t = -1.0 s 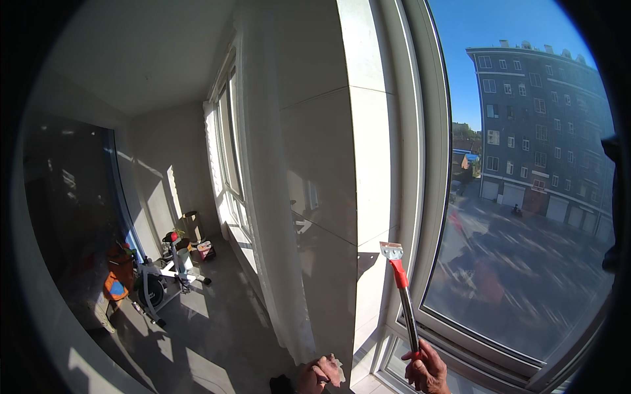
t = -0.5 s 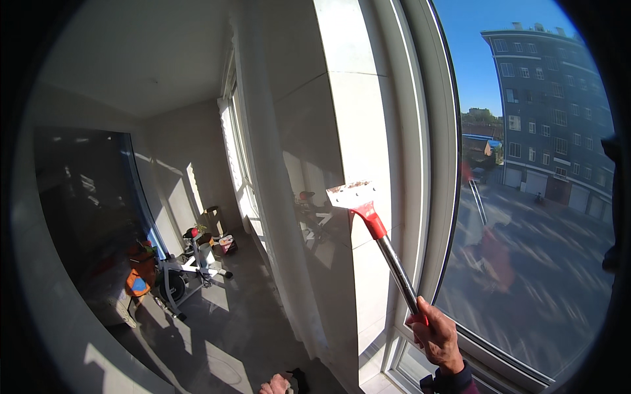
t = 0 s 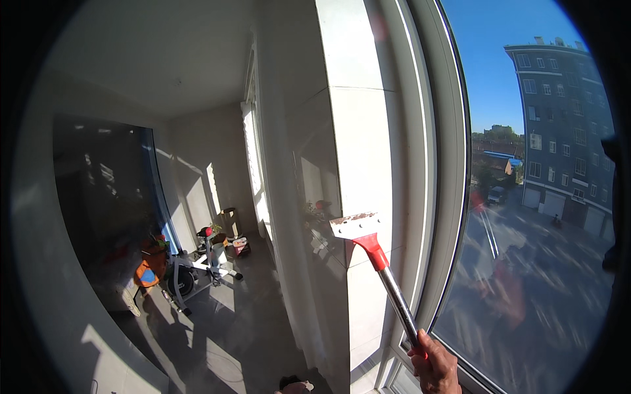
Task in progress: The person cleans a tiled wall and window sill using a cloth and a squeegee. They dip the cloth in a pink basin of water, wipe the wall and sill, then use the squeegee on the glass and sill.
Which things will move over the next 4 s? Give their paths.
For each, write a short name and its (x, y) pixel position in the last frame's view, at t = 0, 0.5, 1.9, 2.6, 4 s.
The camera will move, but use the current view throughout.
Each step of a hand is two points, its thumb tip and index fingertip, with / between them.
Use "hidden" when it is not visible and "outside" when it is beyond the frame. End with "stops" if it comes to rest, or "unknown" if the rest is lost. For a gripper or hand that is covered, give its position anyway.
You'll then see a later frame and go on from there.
red and metal squeegee scraper: (386, 277) (385, 269) (390, 274) (380, 301) (393, 245)
pink cloth: (305, 387) (299, 389) (290, 391) outside hidden
left hand: (305, 388)/(310, 393) (304, 387)/outside outside outside outside
right hand: (423, 357)/(420, 326) (433, 364)/(425, 330) (414, 372)/(424, 339) outside/(417, 366) (426, 336)/(427, 303)

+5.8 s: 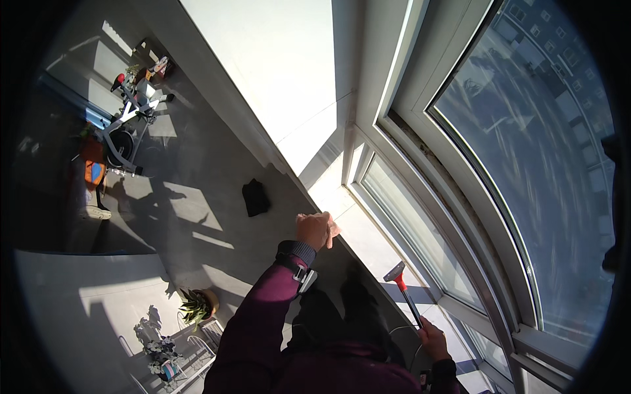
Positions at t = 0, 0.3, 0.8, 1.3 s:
red and metal squeegee scraper: (406, 295) (400, 288) (398, 277) (396, 268)
pink cloth: (332, 230) (331, 258) (368, 221) (368, 221)
left hand: (330, 223)/(328, 223) (323, 254)/(328, 251) (352, 242)/(346, 233) (254, 269)/(255, 261)
right hand: (418, 331)/(421, 318) (408, 325)/(414, 310) (412, 305)/(414, 297) (401, 283)/(404, 273)

